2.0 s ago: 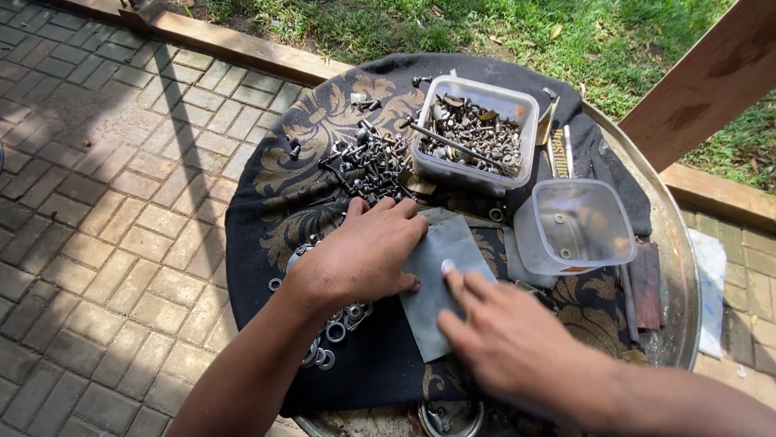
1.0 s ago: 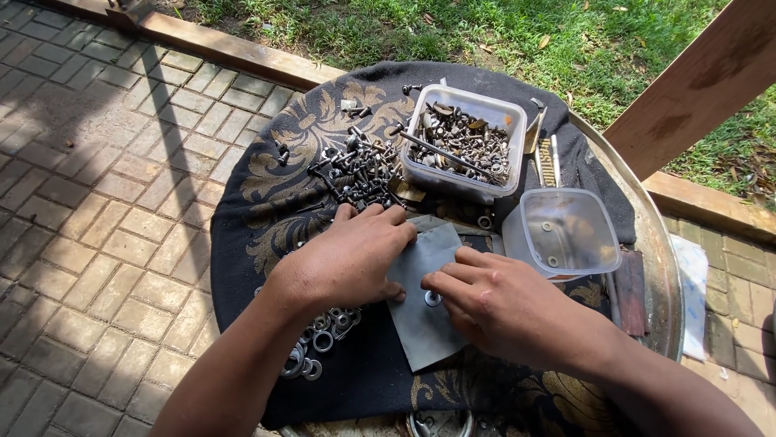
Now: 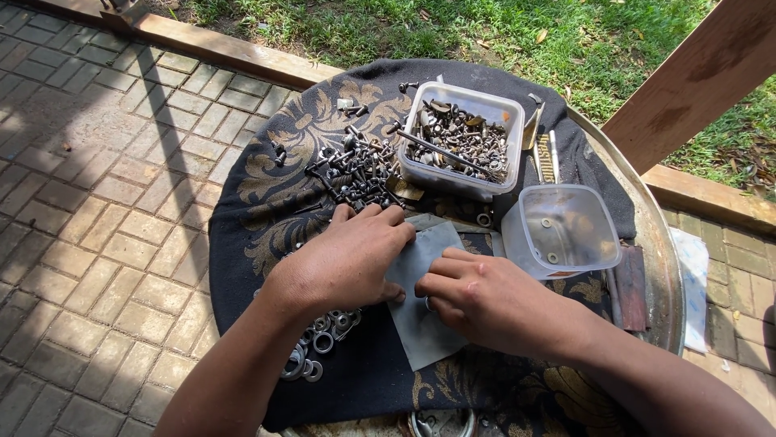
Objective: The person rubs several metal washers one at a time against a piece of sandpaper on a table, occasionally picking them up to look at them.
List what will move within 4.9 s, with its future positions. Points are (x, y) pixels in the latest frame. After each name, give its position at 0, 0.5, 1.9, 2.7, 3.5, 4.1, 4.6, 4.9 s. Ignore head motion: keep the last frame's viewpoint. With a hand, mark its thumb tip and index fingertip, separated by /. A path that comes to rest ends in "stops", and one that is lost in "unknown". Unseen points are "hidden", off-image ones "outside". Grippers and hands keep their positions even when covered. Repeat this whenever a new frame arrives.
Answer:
small metal washer: (429, 302) hidden (426, 315) (427, 316) (427, 317) (428, 291) (429, 286) (434, 293)
right hand: (434, 297)/(431, 300) (433, 305)/(427, 307) (436, 292)/(431, 287) (434, 321)/(444, 317) (435, 327)/(441, 316) (438, 304)/(443, 303) (441, 320)/(427, 287) (445, 336)/(432, 293)

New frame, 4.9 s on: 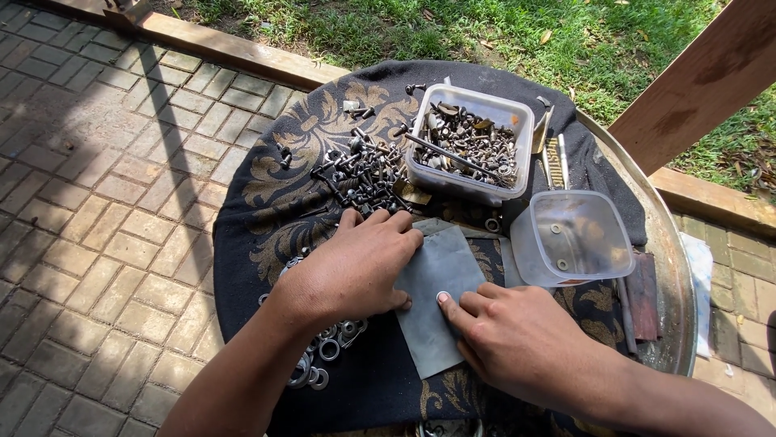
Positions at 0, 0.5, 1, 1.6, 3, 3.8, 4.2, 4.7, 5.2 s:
small metal washer: (444, 297) (434, 292) (438, 273) (437, 260) (440, 251) (448, 282) (450, 285) stops
right hand: (455, 341)/(441, 297) (491, 349)/(433, 291) (485, 323)/(435, 271) (484, 305)/(436, 255) (486, 292)/(438, 247) (455, 289)/(465, 288) (452, 299)/(463, 285) (459, 292)/(462, 291) (454, 266)/(461, 280)

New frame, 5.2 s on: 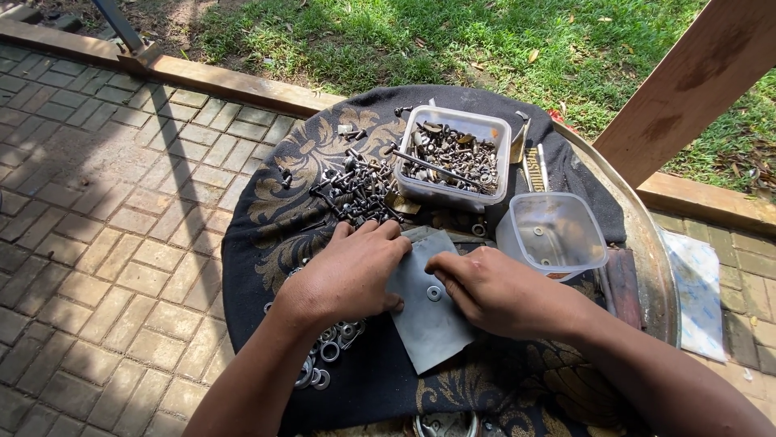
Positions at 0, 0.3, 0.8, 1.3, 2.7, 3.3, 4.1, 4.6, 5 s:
left hand: (399, 309)/(399, 260) (398, 309)/(397, 262) (400, 309)/(398, 260) (406, 275)/(401, 253) (362, 180)/(470, 186) (292, 184)/(424, 145) (272, 189)/(386, 127) (334, 425)/(309, 342) (254, 378)/(231, 306)
right hand: (436, 271)/(444, 284) (443, 289)/(443, 289) (442, 303)/(437, 291) (443, 309)/(432, 296) (405, 293)/(392, 288) (413, 276)/(388, 266) (417, 299)/(401, 284) (425, 291)/(414, 282) (427, 283)/(416, 277)

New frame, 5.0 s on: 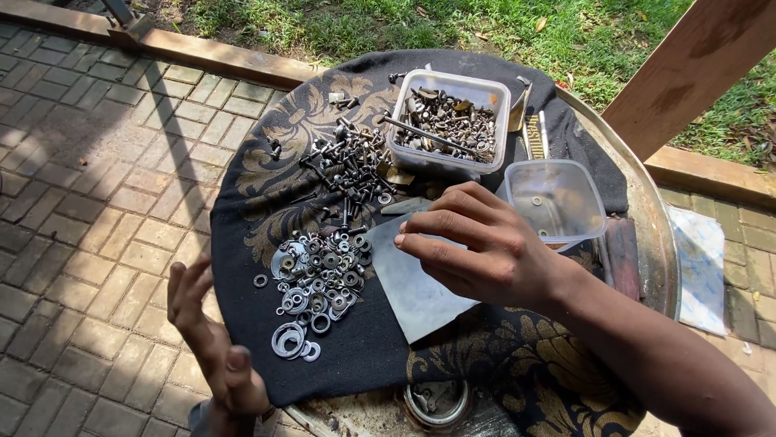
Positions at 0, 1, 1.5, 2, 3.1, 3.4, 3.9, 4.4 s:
small metal washer: hidden (406, 246) (443, 228) (461, 226) hidden hidden hidden hidden
gray sandpaper sheet: (420, 274) (420, 274) (420, 274) (420, 274) (435, 271) (424, 275) (433, 268) (430, 267)
left hand: (234, 349)/(210, 277) (180, 219)/(190, 196) (394, 200)/(402, 198) (415, 232)/(414, 222) (398, 249)/(400, 228) (393, 254)/(395, 232) stops
right hand: (412, 250)/(401, 244) (411, 249)/(405, 229) (446, 219)/(457, 193) (471, 236)/(476, 225) (557, 169)/(539, 180) (455, 255)/(439, 258) (356, 341)/(360, 322) (361, 327)/(362, 314)

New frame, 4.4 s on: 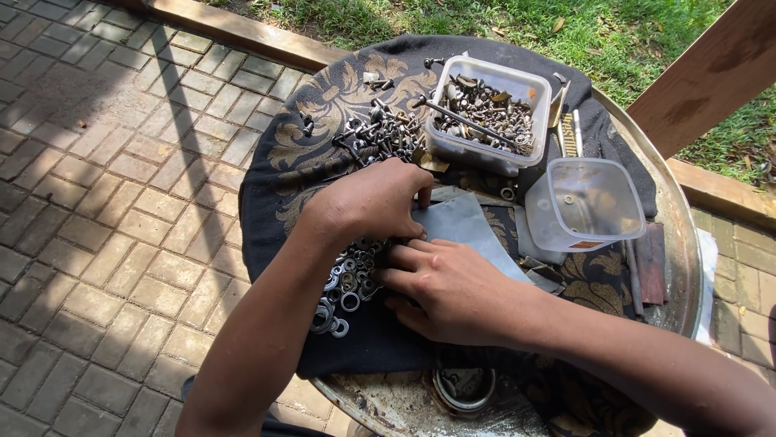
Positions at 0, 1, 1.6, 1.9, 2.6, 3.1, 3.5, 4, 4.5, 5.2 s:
small metal washer: hidden (400, 292) (403, 300) (430, 296) (436, 247) (437, 236) (443, 270) (435, 246) (442, 256) (437, 230)
gray sandpaper sheet: (467, 246) (460, 244) (458, 252) (455, 256) (448, 266) (445, 268) (446, 265) (440, 249) (441, 263) (440, 265)
left hand: (419, 233)/(423, 212) (421, 237)/(418, 211) (410, 234)/(423, 214) (412, 226)/(427, 220) (415, 230)/(426, 221) (415, 234)/(424, 219) (409, 233)/(419, 214) (408, 234)/(417, 218) (412, 249)/(413, 216) (409, 255)/(407, 228)
right hand: (392, 300)/(393, 289) (432, 318)/(425, 301) (408, 313)/(417, 299) (419, 303)/(433, 296) (468, 268)/(445, 257) (487, 268)/(438, 233) (485, 315)/(445, 264) (491, 282)/(437, 242) (490, 298)/(447, 253) (479, 276)/(441, 226)

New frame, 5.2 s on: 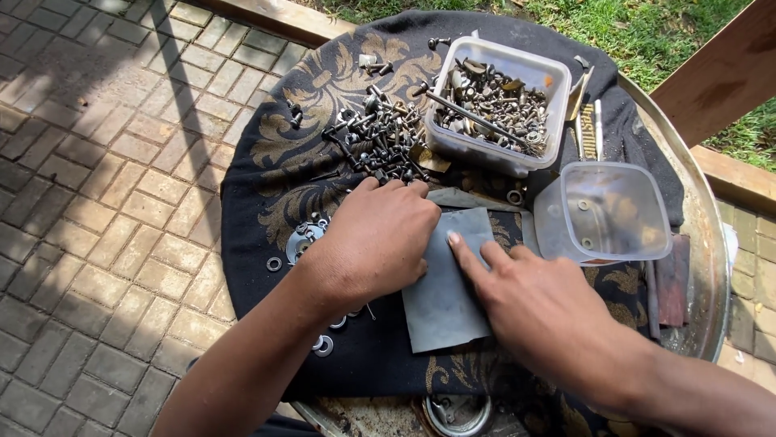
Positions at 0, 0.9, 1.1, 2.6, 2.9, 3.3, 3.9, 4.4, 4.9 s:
small metal washer: (451, 235) (458, 223) (457, 249) (460, 237) (458, 258) (458, 260) (447, 270) (453, 256) (459, 243)
right hand: (496, 288)/(456, 231) (494, 275)/(459, 226) (481, 290)/(454, 244) (479, 273)/(454, 230) (483, 295)/(459, 251) (484, 306)/(456, 258) (469, 316)/(444, 268) (475, 303)/(452, 262) (482, 287)/(458, 239)

